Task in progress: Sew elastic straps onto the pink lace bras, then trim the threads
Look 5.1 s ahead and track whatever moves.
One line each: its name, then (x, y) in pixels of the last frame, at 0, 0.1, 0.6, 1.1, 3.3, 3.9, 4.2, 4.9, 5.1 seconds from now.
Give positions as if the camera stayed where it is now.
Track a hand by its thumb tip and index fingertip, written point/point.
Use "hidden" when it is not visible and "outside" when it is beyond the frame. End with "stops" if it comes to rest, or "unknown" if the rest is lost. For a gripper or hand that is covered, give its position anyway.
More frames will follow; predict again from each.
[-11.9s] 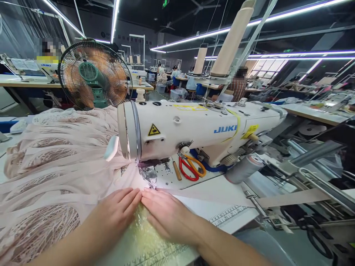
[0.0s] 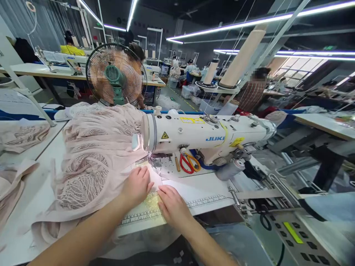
pink lace bra: (89, 188) (88, 187) (90, 184) (88, 185) (95, 169) (117, 180) (94, 195) (108, 193) (101, 191)
pink elastic strap: (197, 193) (197, 190) (197, 188) (196, 190) (210, 185) (210, 185) (210, 185) (210, 185) (205, 186)
left hand: (151, 181)/(150, 171) (152, 180)/(151, 170) (150, 178)/(150, 172) (148, 175)/(150, 167) unknown
right hand: (162, 201)/(155, 192) (161, 201)/(154, 192) (158, 200)/(153, 192) (155, 200)/(150, 191) (74, 241)/(80, 235) (149, 208)/(144, 207) (160, 184)/(155, 184) (134, 192)/(136, 177) (137, 189)/(139, 178)

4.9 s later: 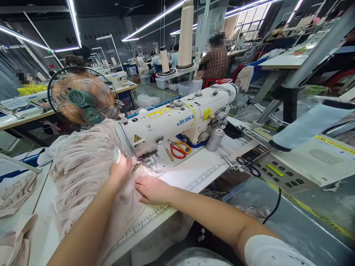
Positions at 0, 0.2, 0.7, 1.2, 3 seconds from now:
pink lace bra: (114, 214) (105, 217) (105, 216) (106, 210) (94, 208)
left hand: (131, 160)/(130, 161) (138, 179)/(142, 174) (142, 177)/(144, 170) (142, 175)/(144, 169) (109, 214)/(107, 201)
right hand: (139, 202)/(135, 187) (141, 198)/(139, 187) (153, 190)/(150, 186) stops

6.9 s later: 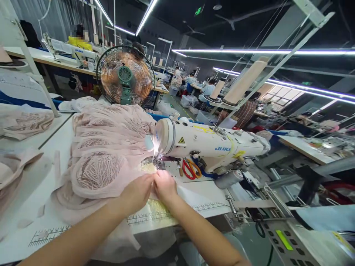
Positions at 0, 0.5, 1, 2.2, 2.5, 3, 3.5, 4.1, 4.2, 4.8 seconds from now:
pink lace bra: (100, 181) (99, 178) (99, 176) (100, 173) (98, 171) (101, 171) (95, 179) (118, 200) (128, 207) (117, 194)
left hand: (146, 187)/(153, 185) (152, 180)/(150, 172) (154, 175)/(152, 168) (141, 178)/(150, 177) (140, 173)/(149, 171) (140, 168)/(147, 166) (108, 195)/(122, 183) (101, 159)/(108, 154) (104, 157)/(112, 160) (141, 162)/(143, 161)
right hand: (156, 180)/(152, 183) (162, 206)/(155, 197) (162, 207)/(156, 197) (154, 200)/(149, 189) (153, 200)/(150, 189) (153, 200)/(149, 189) (135, 220)/(131, 210) (177, 223)/(169, 224) (189, 198)/(183, 202) (143, 198)/(145, 182)

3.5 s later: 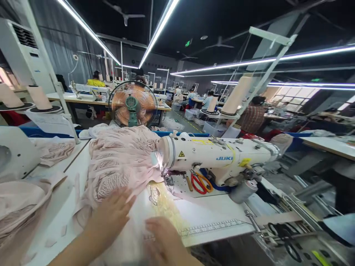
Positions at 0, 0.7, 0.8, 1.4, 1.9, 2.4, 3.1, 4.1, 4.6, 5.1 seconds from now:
pink lace bra: (111, 196) (131, 211) (140, 219) (130, 210) (129, 209) (127, 213) (124, 206) (117, 204) (114, 199) (114, 200)
pink elastic strap: (208, 207) (208, 207) (208, 207) (208, 207) (216, 205) (211, 210) (215, 210) stops
left hand: (122, 211)/(134, 199) (116, 175)/(122, 171) (118, 173)/(125, 176) (150, 178)/(152, 177) (156, 169)/(155, 168) (158, 192)/(159, 186) (160, 187)/(160, 184) (164, 199)/(166, 200) (159, 188)/(162, 189) (124, 224)/(129, 214)
right hand: (148, 238)/(143, 227) (185, 233)/(180, 238) (196, 209)/(193, 216) (155, 215)/(156, 198) (151, 216)/(149, 192) (167, 216)/(163, 206) (169, 214)/(166, 201) stops

